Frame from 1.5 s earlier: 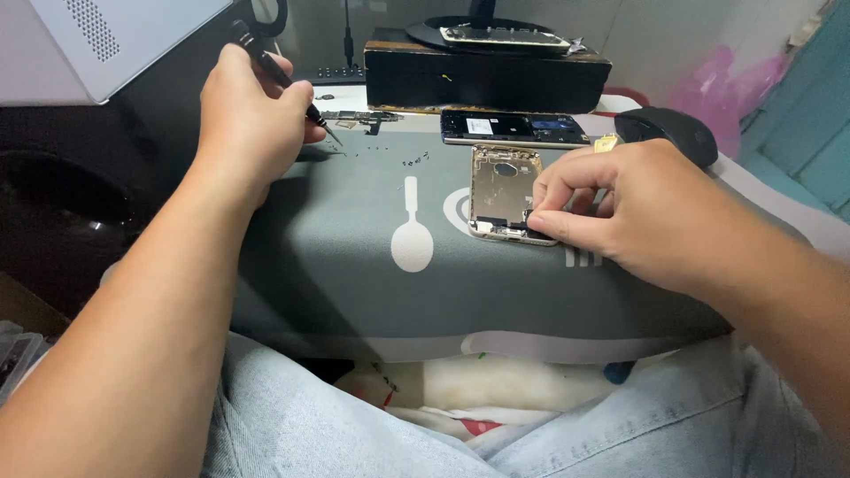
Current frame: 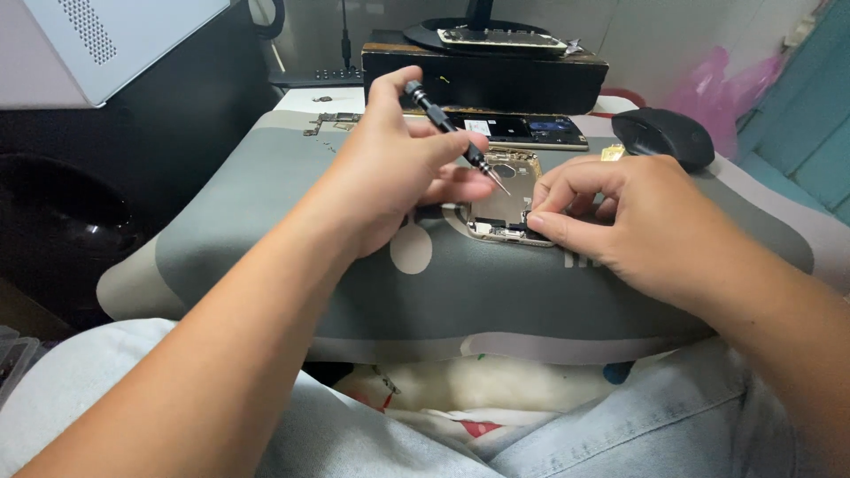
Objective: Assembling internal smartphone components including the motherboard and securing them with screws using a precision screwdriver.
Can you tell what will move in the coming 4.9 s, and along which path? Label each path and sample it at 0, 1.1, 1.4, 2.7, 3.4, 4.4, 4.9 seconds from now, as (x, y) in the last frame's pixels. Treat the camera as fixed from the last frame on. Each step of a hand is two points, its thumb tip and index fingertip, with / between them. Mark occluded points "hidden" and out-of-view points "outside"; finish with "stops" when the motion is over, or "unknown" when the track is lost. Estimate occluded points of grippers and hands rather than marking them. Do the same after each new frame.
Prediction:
black precision screwdriver: (456, 135) (469, 142) (500, 133) (541, 136) (528, 136) (297, 92) (386, 82)
left hand: (469, 136)/(416, 75) (482, 153)/(457, 77) (507, 150)/(510, 42) (548, 112)/(597, 47) (535, 131)/(571, 38) (286, 74)/(266, 26) (373, 67)/(344, 18)
right hand: (533, 222)/(549, 244) (533, 222)/(548, 240) (534, 222)/(550, 243) (538, 221)/(549, 237) (537, 219)/(550, 240) (540, 203)/(547, 215) (559, 166)/(550, 157)

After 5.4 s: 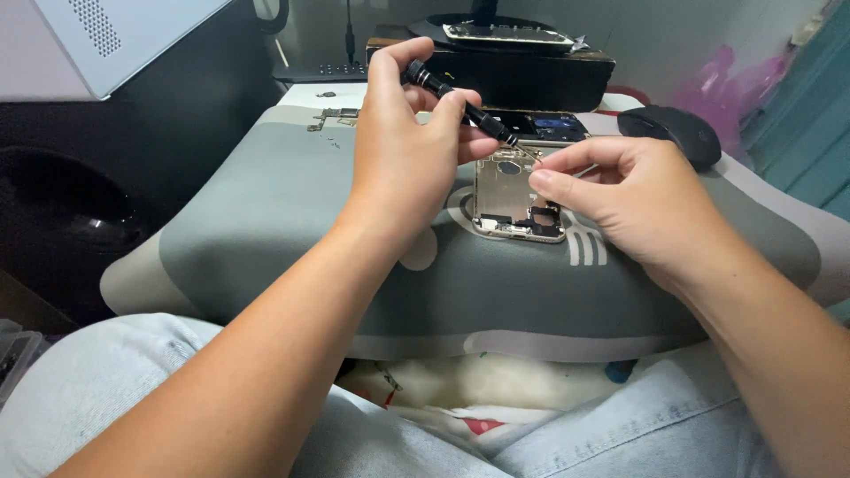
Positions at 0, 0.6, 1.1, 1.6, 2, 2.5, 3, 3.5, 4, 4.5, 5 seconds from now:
black precision screwdriver: (471, 114) (472, 116) (474, 116) (500, 101) (521, 116) (543, 128) (553, 126) (559, 128) (568, 122) (544, 126) (334, 58)
left hand: (453, 96)/(431, 50) (458, 99)/(436, 54) (457, 99)/(435, 55) (497, 80)/(479, 11) (525, 103)/(524, 15) (552, 109)/(574, 28) (532, 108)/(597, 27) (558, 112)/(607, 32) (561, 128)/(612, 37) (550, 119)/(587, 23) (306, 27)/(282, 1)
right hand: (531, 180)/(534, 176) (538, 175)/(540, 178) (535, 178)/(540, 177) (550, 195)/(544, 181) (553, 193)/(546, 183) (560, 193)/(547, 180) (552, 189)/(547, 188) (560, 197)/(548, 188) (556, 196)/(542, 185) (556, 195)/(547, 178) (565, 185)/(549, 179)

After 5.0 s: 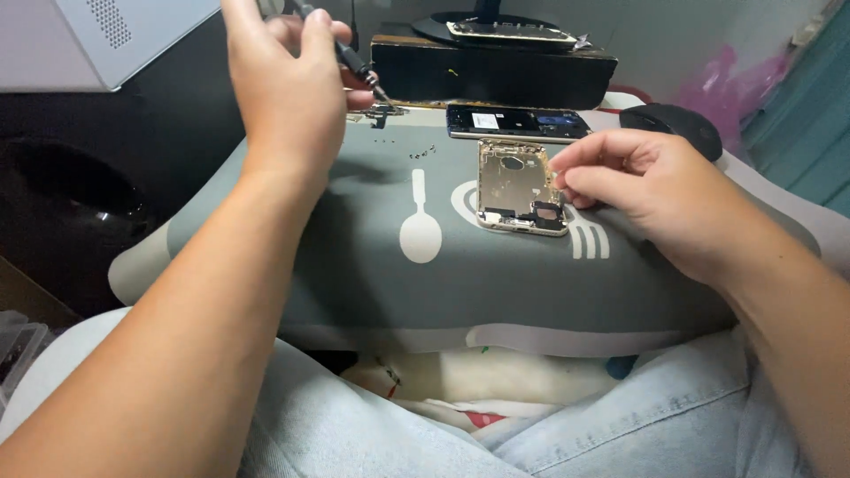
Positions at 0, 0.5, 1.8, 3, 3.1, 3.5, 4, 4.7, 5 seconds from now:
black precision screwdriver: (340, 52) (272, 62) hidden hidden hidden hidden hidden hidden (297, 102)
gold open phone housing: (518, 186) (513, 186) (543, 190) stops
small black phone component: (380, 116) (380, 116) (376, 114) (484, 183) (484, 183) (483, 186) (481, 185) (469, 173) (469, 173)
left hand: (312, 21)/outside (246, 30)/(269, 34) (265, 50)/(315, 46) (279, 55)/(328, 49) (281, 60)/(329, 51) (283, 60)/(329, 51) (284, 56)/(332, 51) (286, 56)/(330, 47) (284, 49)/(326, 33)
right hand: (568, 180)/(552, 173) (497, 198)/(528, 144) (415, 107)/(414, 115) (519, 168)/(510, 162) (508, 171)/(494, 160) (493, 208)/(467, 182) (497, 210)/(475, 185) (502, 211)/(466, 151) (513, 173)/(503, 175)

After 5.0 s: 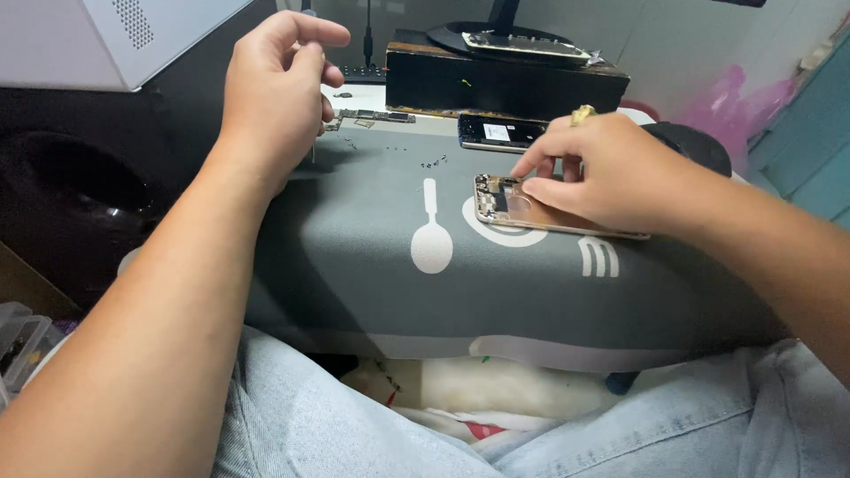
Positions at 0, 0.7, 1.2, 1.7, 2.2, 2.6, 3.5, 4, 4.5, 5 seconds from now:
black precision screwdriver: (316, 106) (321, 77) (290, 71) (285, 78) (287, 88) (285, 87) (337, 91) (352, 97) (462, 105) (474, 118)
gold open phone housing: (556, 207) (556, 214) (544, 216) (538, 207) stops
left hand: (307, 54)/(348, 40) (313, 43)/(292, 5) (274, 41)/(249, 11) (253, 48)/(240, 25) (263, 51)/(246, 36) (257, 59)/(246, 39) (325, 68)/(314, 35) (342, 79)/(334, 47) (450, 78)/(429, 60) (462, 93)/(445, 71)
right hand: (527, 185)/(516, 187) (547, 188)/(532, 192) (554, 180)/(538, 192) (546, 182)/(528, 183) (615, 127)/(593, 122) (612, 128)/(596, 120) (585, 139)/(571, 133) (580, 140)/(568, 135) (528, 167)/(527, 158) (527, 169)/(537, 170)

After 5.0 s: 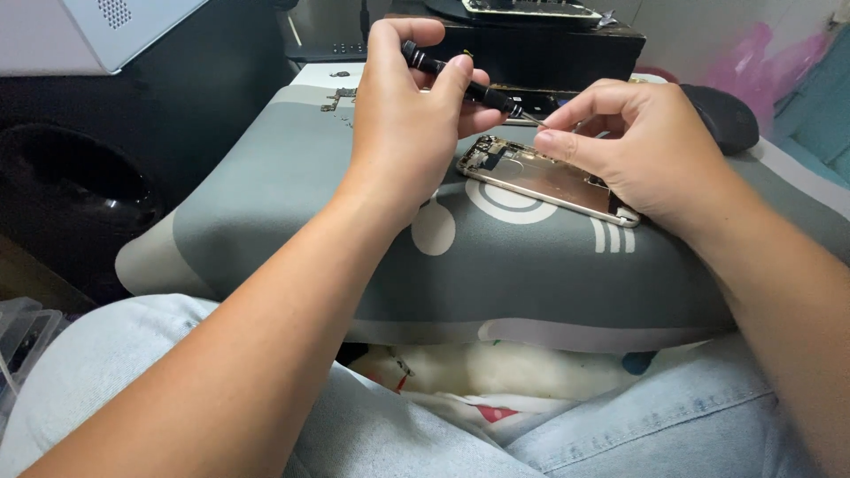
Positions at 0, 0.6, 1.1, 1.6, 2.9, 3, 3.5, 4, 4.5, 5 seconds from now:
black precision screwdriver: (473, 89) (475, 91) (478, 92) (448, 83) (447, 142) stops
gold open phone housing: (549, 179) (549, 179) (549, 179) (544, 188) (542, 195) stops
left hand: (459, 62)/(440, 38) (464, 63)/(445, 41) (474, 67)/(450, 49) (459, 40)/(405, 70) (467, 141)/(464, 164) (468, 141)/(465, 164) (468, 141)/(463, 165) (467, 139)/(464, 166) (467, 139)/(464, 165) (474, 152)/(473, 155)
right hand: (532, 142)/(544, 142) (535, 142)/(549, 147) (534, 144)/(546, 144) (580, 168)/(557, 171) (534, 155)/(535, 171) (531, 151)/(539, 171) stops

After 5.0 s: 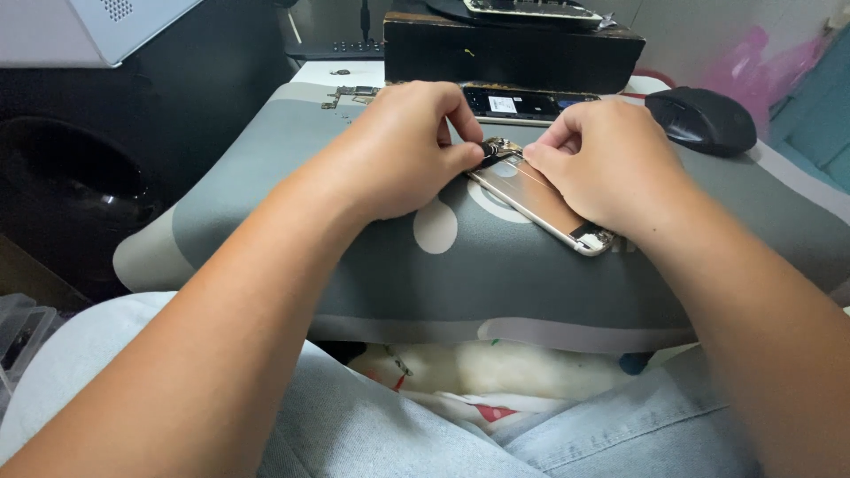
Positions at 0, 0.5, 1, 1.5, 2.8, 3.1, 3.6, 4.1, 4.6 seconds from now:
black precision screwdriver: (452, 143) (462, 142) (464, 140) (468, 143) (341, 122) (341, 117) (456, 101) (478, 119) (477, 122)
left hand: (475, 150)/(474, 153) (480, 154)/(485, 147) (485, 118)/(450, 165) (482, 154)/(490, 150) (363, 118)/(365, 129) (370, 113)/(366, 125) (480, 107)/(477, 109) (502, 120)/(496, 127) (501, 120)/(493, 133)
right hand: (531, 148)/(539, 169) (530, 147)/(538, 168) (532, 148)/(541, 170) (535, 148)/(538, 171) (546, 148)/(537, 159) (552, 138)/(543, 145) (540, 131)/(534, 114) (543, 128)/(540, 126) (544, 128)/(540, 133)

